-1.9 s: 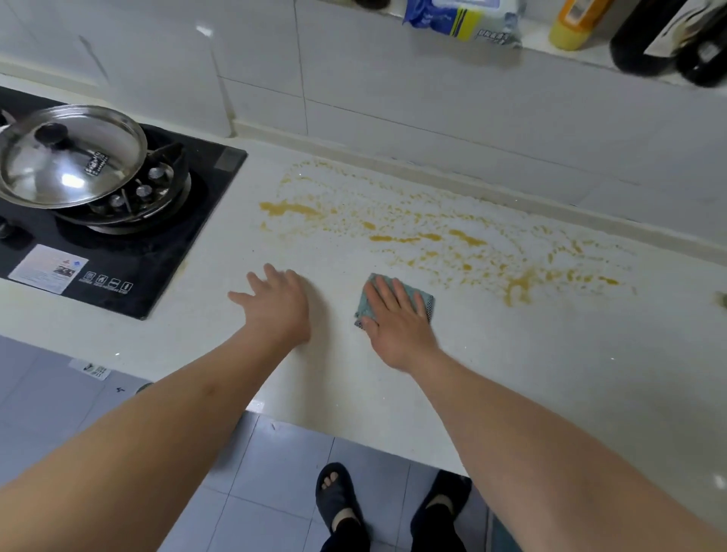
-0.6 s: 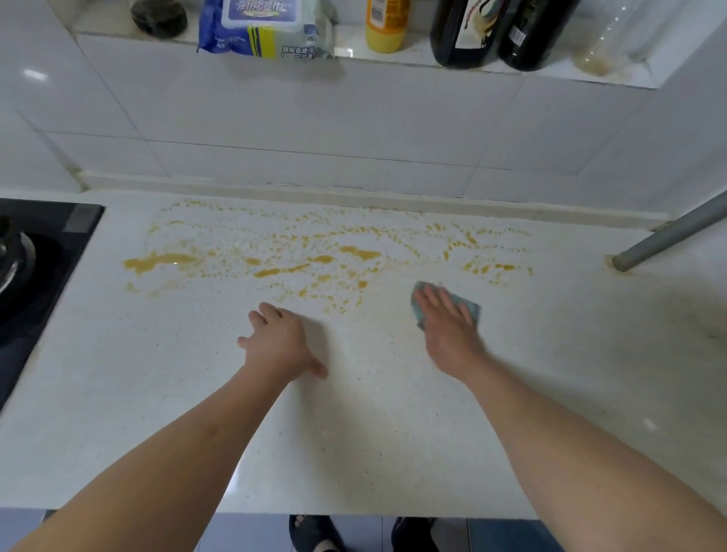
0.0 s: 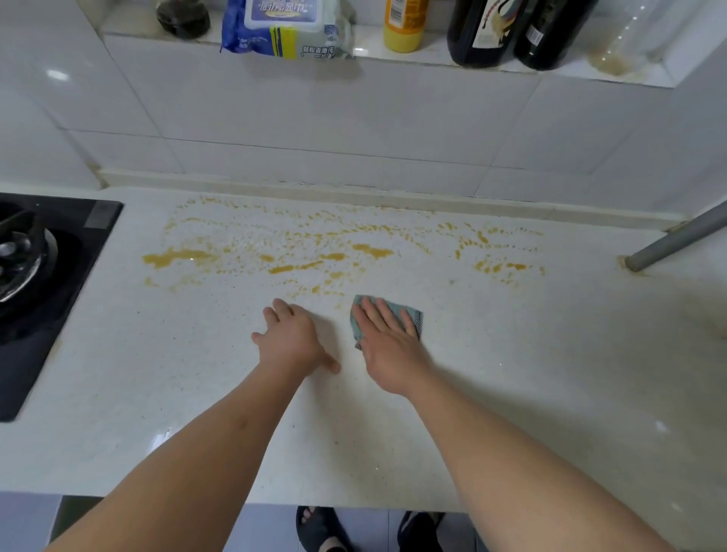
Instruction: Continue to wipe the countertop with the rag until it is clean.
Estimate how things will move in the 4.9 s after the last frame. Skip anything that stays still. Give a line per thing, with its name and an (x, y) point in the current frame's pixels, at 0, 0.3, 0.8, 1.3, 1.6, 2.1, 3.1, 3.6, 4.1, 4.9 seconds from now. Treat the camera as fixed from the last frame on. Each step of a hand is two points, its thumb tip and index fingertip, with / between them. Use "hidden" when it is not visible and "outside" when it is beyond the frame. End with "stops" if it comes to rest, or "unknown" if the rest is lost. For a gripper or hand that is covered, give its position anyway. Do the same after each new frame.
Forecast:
blue-green rag: (386, 320) (487, 312) (396, 322) (396, 307) (392, 306) (428, 309) (542, 319) (564, 250) (499, 272) (487, 240)
left hand: (342, 370)/(288, 307) (339, 371)/(291, 316) (342, 368)/(293, 315) (341, 370)/(293, 317) (340, 369)/(292, 316) (340, 365)/(288, 310) (440, 328)/(415, 287) (447, 330)/(394, 278) (453, 332)/(397, 283) (446, 329)/(395, 274)
right hand: (365, 338)/(364, 300) (459, 307)/(475, 286) (381, 326)/(369, 310) (444, 314)/(440, 306) (378, 310)/(381, 283) (412, 320)/(418, 289) (519, 318)/(529, 292) (545, 255)/(544, 230) (483, 282)/(475, 252) (468, 249)/(466, 223)

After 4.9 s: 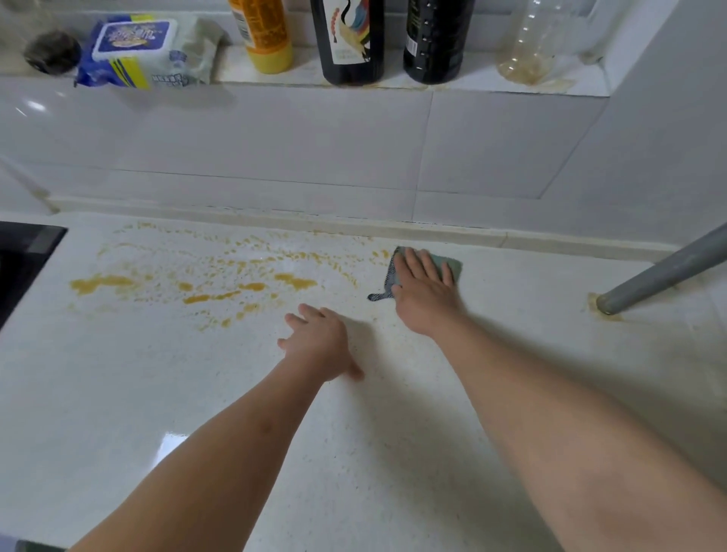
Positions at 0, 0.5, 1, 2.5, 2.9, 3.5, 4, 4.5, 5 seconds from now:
blue-green rag: (423, 272) (502, 289) (402, 330) (398, 357) (384, 297) (374, 263) (315, 243) (379, 251) (329, 290)
left hand: (362, 374)/(315, 308) (363, 376)/(316, 312) (351, 369)/(316, 313) (357, 369)/(321, 323) (295, 339)/(276, 331) (245, 354)/(181, 350) (240, 354)/(169, 344) stops
right hand: (398, 282)/(401, 251) (474, 292)/(485, 263) (388, 347)/(372, 317) (369, 374)/(370, 330) (363, 310)/(362, 275) (338, 272)/(362, 239) (309, 252)/(301, 233) (361, 263)/(361, 244) (317, 295)/(313, 276)

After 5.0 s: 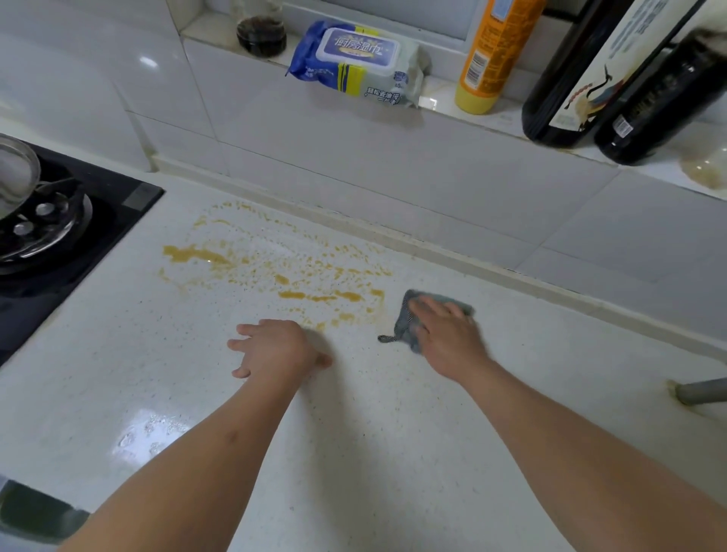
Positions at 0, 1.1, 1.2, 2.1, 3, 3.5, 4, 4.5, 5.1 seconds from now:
blue-green rag: (433, 320) (416, 324) (416, 324) (487, 324) (513, 347) (469, 293) (398, 267) (503, 300) (367, 323)
left hand: (332, 363)/(255, 332) (332, 364)/(262, 333) (332, 364)/(263, 333) (332, 364)/(258, 325) (328, 361)/(257, 319) (330, 366)/(258, 325) (331, 365)/(258, 325) (329, 364)/(256, 321) (331, 364)/(283, 338)
right hand: (418, 321)/(412, 300) (449, 298)/(447, 285) (426, 297)/(419, 279) (464, 322)/(478, 298) (485, 324)/(497, 335) (452, 307)/(463, 284) (383, 273)/(396, 255) (485, 307)/(497, 297) (362, 339)/(356, 316)

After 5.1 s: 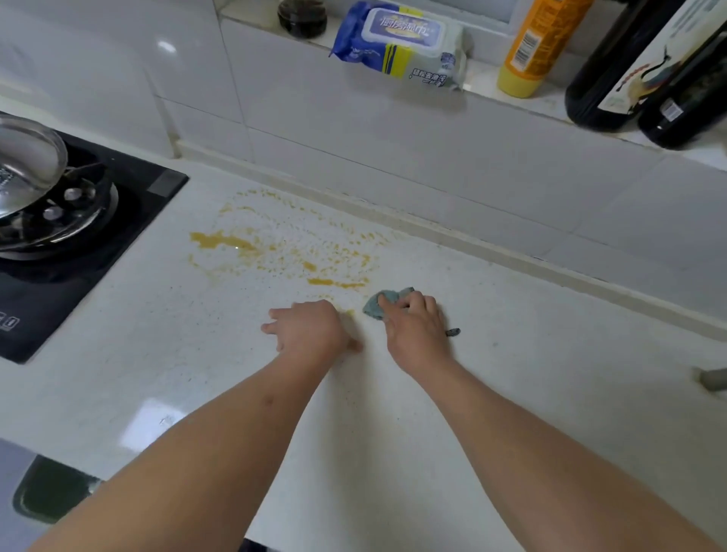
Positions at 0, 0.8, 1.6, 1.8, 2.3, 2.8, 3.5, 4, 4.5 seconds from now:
blue-green rag: (396, 308) (358, 322) (334, 312) (364, 303) (308, 278) (351, 261) (380, 289) (328, 299) (282, 302)
left hand: (363, 348)/(312, 324) (251, 361)/(187, 290) stops
right hand: (391, 324)/(384, 302) (401, 294)/(409, 286) (305, 313)/(330, 284) (341, 293)/(367, 272) (281, 278)/(302, 250) (328, 252)/(354, 233) (353, 276)/(383, 260) (300, 298)/(322, 267) (254, 309)/(273, 272)

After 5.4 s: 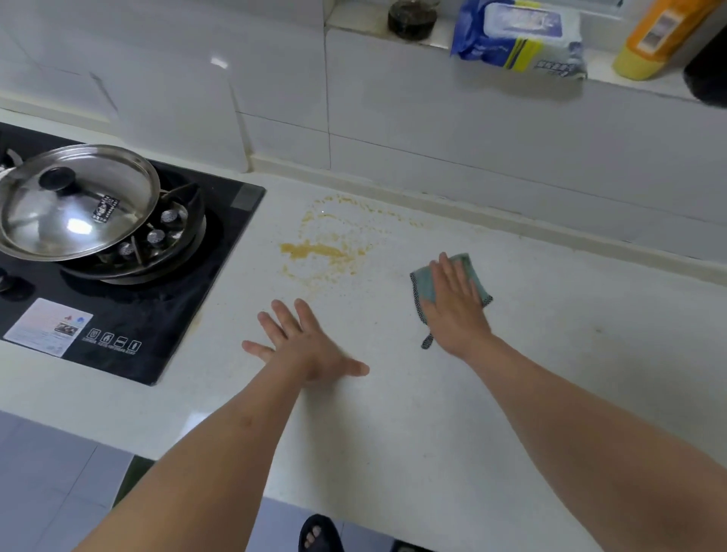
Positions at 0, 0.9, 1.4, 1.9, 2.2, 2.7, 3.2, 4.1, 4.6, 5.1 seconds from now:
blue-green rag: (450, 290) (479, 247) (507, 246) (429, 231) (374, 215) (331, 208) (410, 250) (313, 224) (361, 256) (331, 281)
left hand: (367, 370)/(292, 302) (430, 322)/(401, 303) (411, 307)/(395, 279) (309, 318)/(264, 273) (298, 322)/(251, 261) (299, 321)/(251, 254) (299, 318)/(250, 251) (298, 321)/(252, 254) stops
right hand: (427, 297)/(433, 264) (431, 240)/(469, 228) (486, 249)/(483, 228) (401, 243)/(403, 211) (362, 230)/(346, 199) (311, 215)/(291, 207) (374, 259)/(375, 235) (282, 231)/(275, 216) (338, 273)/(325, 251) (302, 310)/(292, 273)

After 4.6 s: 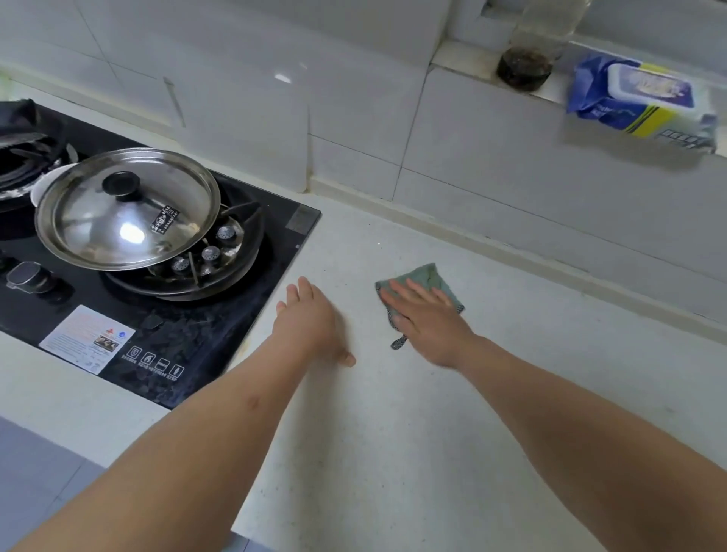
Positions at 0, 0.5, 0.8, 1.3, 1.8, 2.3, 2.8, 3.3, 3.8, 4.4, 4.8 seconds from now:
blue-green rag: (418, 296) (382, 317) (462, 308) (456, 278) (348, 326) (347, 307) (390, 331) (496, 343) (525, 352) (479, 308) (672, 362)
left hand: (351, 361)/(304, 282) (352, 358)/(306, 284) (352, 361)/(304, 283) (354, 360)/(305, 286) (330, 407)/(308, 330) (250, 414)/(249, 416) (315, 366)/(319, 337) (354, 418)/(345, 346) (352, 427)/(350, 342) (410, 369)/(402, 337) (564, 426)/(540, 334)
right hand: (397, 313)/(384, 287) (354, 348)/(348, 307) (439, 321)/(437, 288) (425, 276)/(438, 252) (323, 361)/(304, 320) (308, 323)/(319, 287) (359, 358)/(356, 319) (477, 333)/(466, 327) (596, 353)/(594, 331) (456, 320)/(451, 290) (649, 359)/(645, 329)

